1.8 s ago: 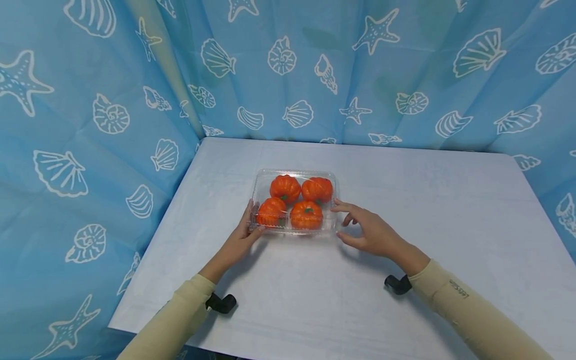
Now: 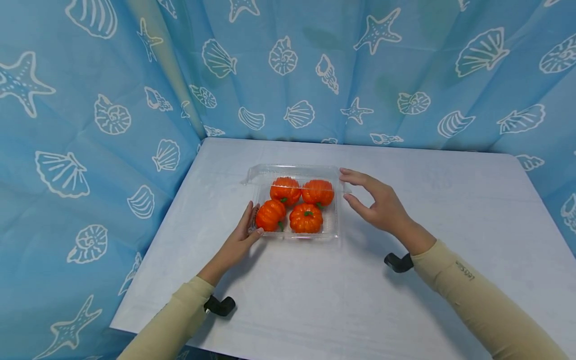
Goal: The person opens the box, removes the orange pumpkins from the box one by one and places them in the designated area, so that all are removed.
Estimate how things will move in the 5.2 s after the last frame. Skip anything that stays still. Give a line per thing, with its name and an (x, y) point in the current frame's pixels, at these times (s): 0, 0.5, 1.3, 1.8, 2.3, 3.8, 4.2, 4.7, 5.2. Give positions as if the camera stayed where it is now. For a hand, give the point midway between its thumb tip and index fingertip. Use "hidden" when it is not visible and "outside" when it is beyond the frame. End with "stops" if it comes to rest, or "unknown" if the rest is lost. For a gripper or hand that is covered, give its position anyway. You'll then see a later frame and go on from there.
clear plastic clamshell box: (295, 202) (295, 199) (296, 192) (297, 187) (297, 186) (298, 191) (298, 195) stops
right hand: (345, 188) (347, 177) (346, 150) (345, 138) (346, 130) (341, 159) (338, 166) (338, 173) (339, 172)

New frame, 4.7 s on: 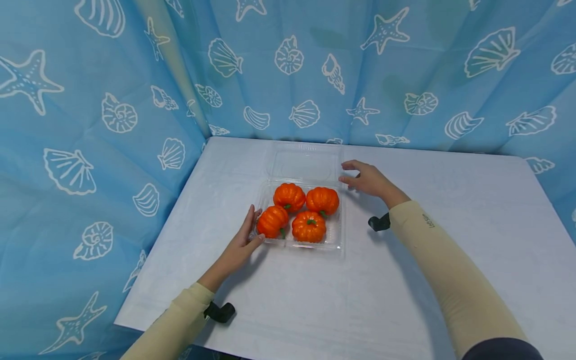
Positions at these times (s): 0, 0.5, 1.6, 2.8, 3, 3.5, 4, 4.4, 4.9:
small orange pumpkin: (322, 201) (322, 201) (322, 201) (322, 202) (322, 202) (323, 202) (323, 199) (327, 197) (336, 194)
right hand: (343, 173) (344, 173) (342, 182) (325, 201) (325, 202) (325, 202) (327, 197) (332, 193) (345, 190)

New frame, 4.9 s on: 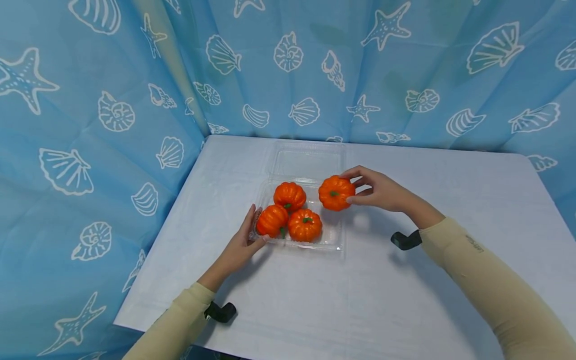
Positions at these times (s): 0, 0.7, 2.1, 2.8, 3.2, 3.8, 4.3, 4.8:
small orange pumpkin: (337, 193) (362, 190) (371, 200) stops
right hand: (345, 189) (372, 186) (381, 196) (382, 193) (380, 186) (364, 178) (342, 186) (319, 199)

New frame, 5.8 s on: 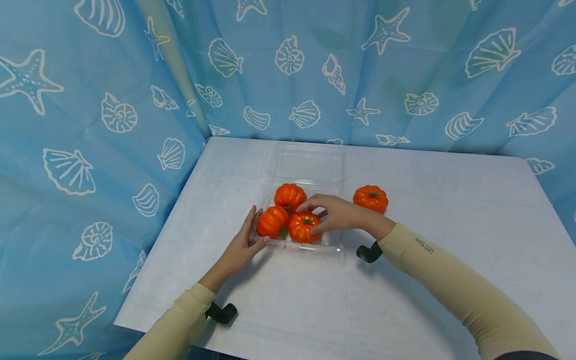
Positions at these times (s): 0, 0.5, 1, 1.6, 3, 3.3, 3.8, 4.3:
small orange pumpkin: (305, 227) (305, 228) (306, 227) (311, 221) (340, 201) (348, 200) (369, 196) (399, 192)
right hand: (307, 221) (308, 224) (309, 224) (316, 217) (345, 199) (353, 198) (373, 193) (402, 190)

